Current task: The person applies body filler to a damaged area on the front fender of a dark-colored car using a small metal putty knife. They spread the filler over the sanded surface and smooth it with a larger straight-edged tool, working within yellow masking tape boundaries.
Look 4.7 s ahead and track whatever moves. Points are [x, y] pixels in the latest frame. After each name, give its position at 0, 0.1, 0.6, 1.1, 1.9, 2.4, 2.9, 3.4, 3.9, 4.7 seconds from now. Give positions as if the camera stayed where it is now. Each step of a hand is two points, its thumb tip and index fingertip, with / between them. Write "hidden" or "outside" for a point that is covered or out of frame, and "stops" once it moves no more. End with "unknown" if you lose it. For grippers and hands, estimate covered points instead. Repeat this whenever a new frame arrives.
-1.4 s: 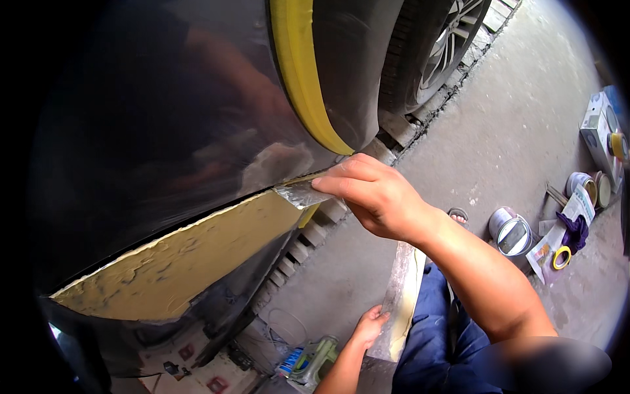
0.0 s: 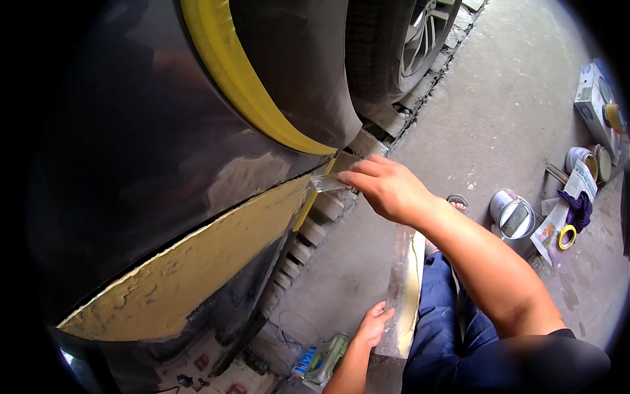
small metal putty knife: [331, 182] [349, 192] [432, 299] [395, 214] [317, 182] [297, 191] [268, 218] [376, 210] [438, 295] [341, 194]
long metal straight-edged scraper with filler: [404, 294] [401, 294] [398, 258] [405, 284] [404, 291] [407, 293] [408, 298] [406, 294] [391, 261] [396, 293]
left hand: [393, 309]/[393, 302] [392, 306]/[392, 300] [392, 276]/[396, 269] [398, 295]/[400, 291] [397, 302]/[400, 296] [399, 304]/[402, 297] [401, 305]/[402, 299] [399, 308]/[400, 301] [388, 279]/[393, 273] [390, 309]/[389, 303]
right hand: [366, 190]/[344, 176] [386, 209]/[365, 191] [447, 319]/[436, 301] [426, 226]/[408, 209] [344, 189]/[332, 176] [336, 193]/[310, 183] [326, 210]/[291, 200] [401, 233]/[382, 207] [453, 315]/[443, 292] [348, 220]/[348, 198]

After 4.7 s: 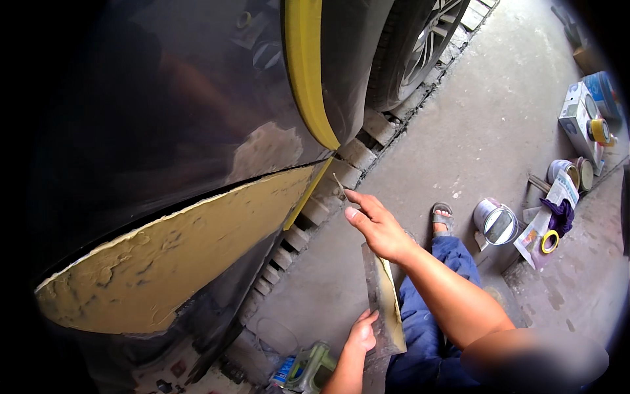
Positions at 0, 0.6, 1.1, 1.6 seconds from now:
small metal putty knife: [342, 189] [346, 176] [300, 159] [330, 152]
right hand: [349, 214]/[347, 193] [375, 181]/[362, 170] [343, 145]/[329, 139] [358, 146]/[351, 141]

